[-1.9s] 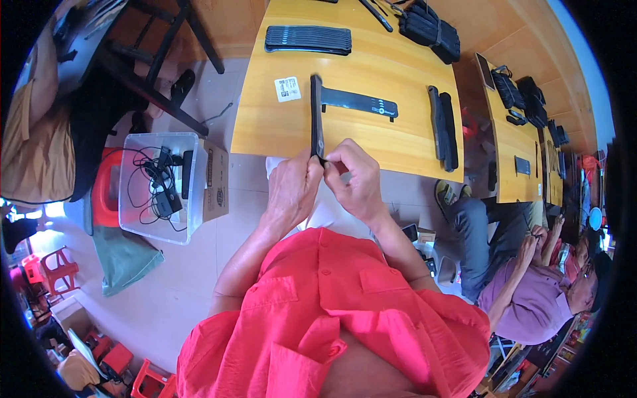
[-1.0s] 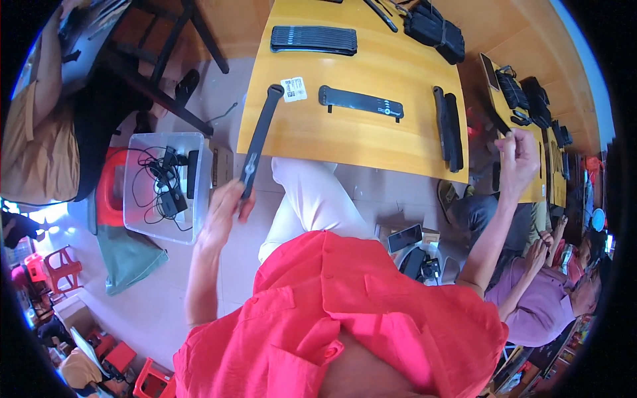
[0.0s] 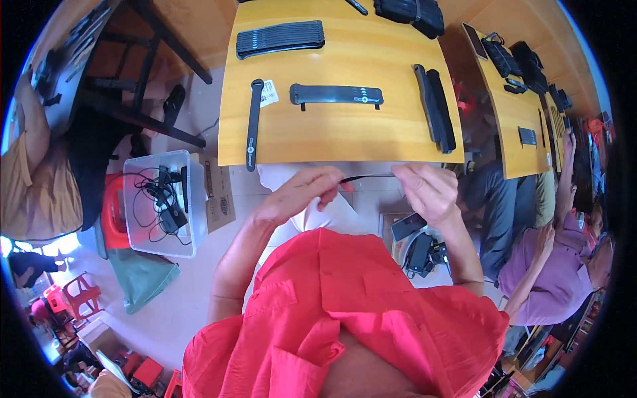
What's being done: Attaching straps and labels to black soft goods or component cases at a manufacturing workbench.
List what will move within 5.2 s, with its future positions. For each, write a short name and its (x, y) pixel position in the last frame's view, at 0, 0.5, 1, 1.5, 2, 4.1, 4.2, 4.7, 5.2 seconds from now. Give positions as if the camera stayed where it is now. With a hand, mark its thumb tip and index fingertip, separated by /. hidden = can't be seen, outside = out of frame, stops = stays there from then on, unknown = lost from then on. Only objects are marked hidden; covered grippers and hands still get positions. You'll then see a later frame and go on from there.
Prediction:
black strap with white logo: (368, 176) (361, 169) (341, 128) (337, 103) stops
left hand: (340, 177)/(349, 191) (344, 174)/(340, 175) (297, 129)/(298, 126) (289, 102)/(290, 100) (291, 103)/(288, 100) (288, 103)/(285, 104) (289, 103)/(285, 104) unknown
right hand: (402, 180)/(398, 170) (386, 168)/(380, 166) (390, 127)/(388, 126) (383, 106)/(382, 105) stops

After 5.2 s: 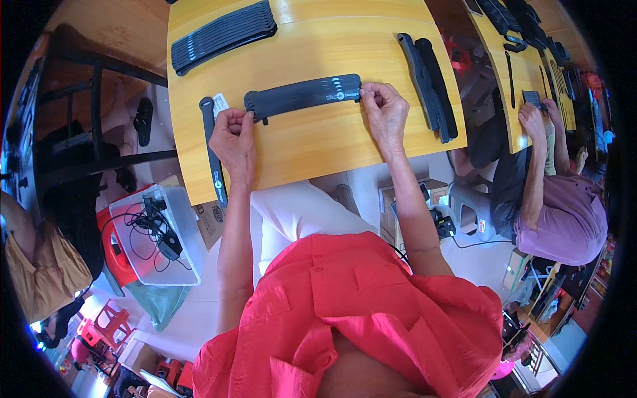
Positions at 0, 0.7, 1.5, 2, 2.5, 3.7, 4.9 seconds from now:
stack of black hook-and-loop straps: (212, 152) (212, 152) (212, 152) (212, 152) (212, 152) (198, 180) (204, 182)
left hand: (249, 113)/(245, 115) (249, 112)/(244, 114) (249, 113)/(241, 104) (309, 126)/(284, 86) (300, 121)/(266, 86) (216, 199)/(234, 171) (277, 203)/(258, 171)
right hand: (364, 92)/(365, 88) (363, 92)/(366, 87) (375, 89)/(374, 85) (320, 115)/(331, 78) (332, 104)/(354, 73) (271, 226)/(258, 220) (299, 214)/(292, 210)

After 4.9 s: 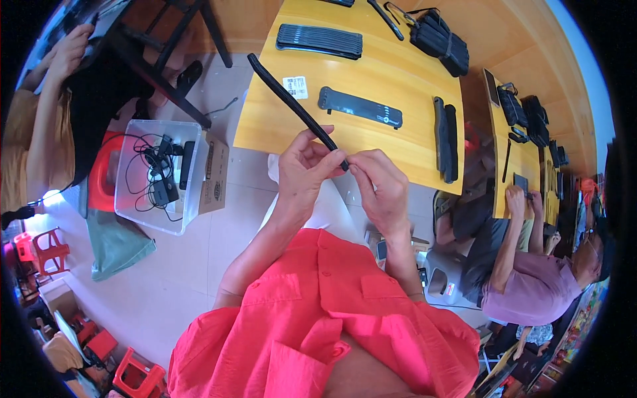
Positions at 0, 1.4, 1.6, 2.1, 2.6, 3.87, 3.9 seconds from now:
stack of black hook-and-loop straps: (298, 109) (316, 120) (316, 126) (345, 156) (296, 272) (267, 112) (268, 111)
black strap with white logo: hidden hidden hidden hidden (444, 239) (417, 171) (416, 174)
left hand: (343, 151)/(331, 129) (326, 171)/(316, 181) (321, 170)/(319, 186) (336, 211)/(323, 229) (229, 283)/(216, 284) (270, 145)/(276, 162) (270, 145)/(277, 162)
right hand: (354, 166)/(353, 159) (331, 169)/(331, 171) (327, 172)/(334, 172) (350, 201)/(354, 212) (509, 201)/(495, 220) (462, 180)/(457, 180) (460, 181)/(456, 180)

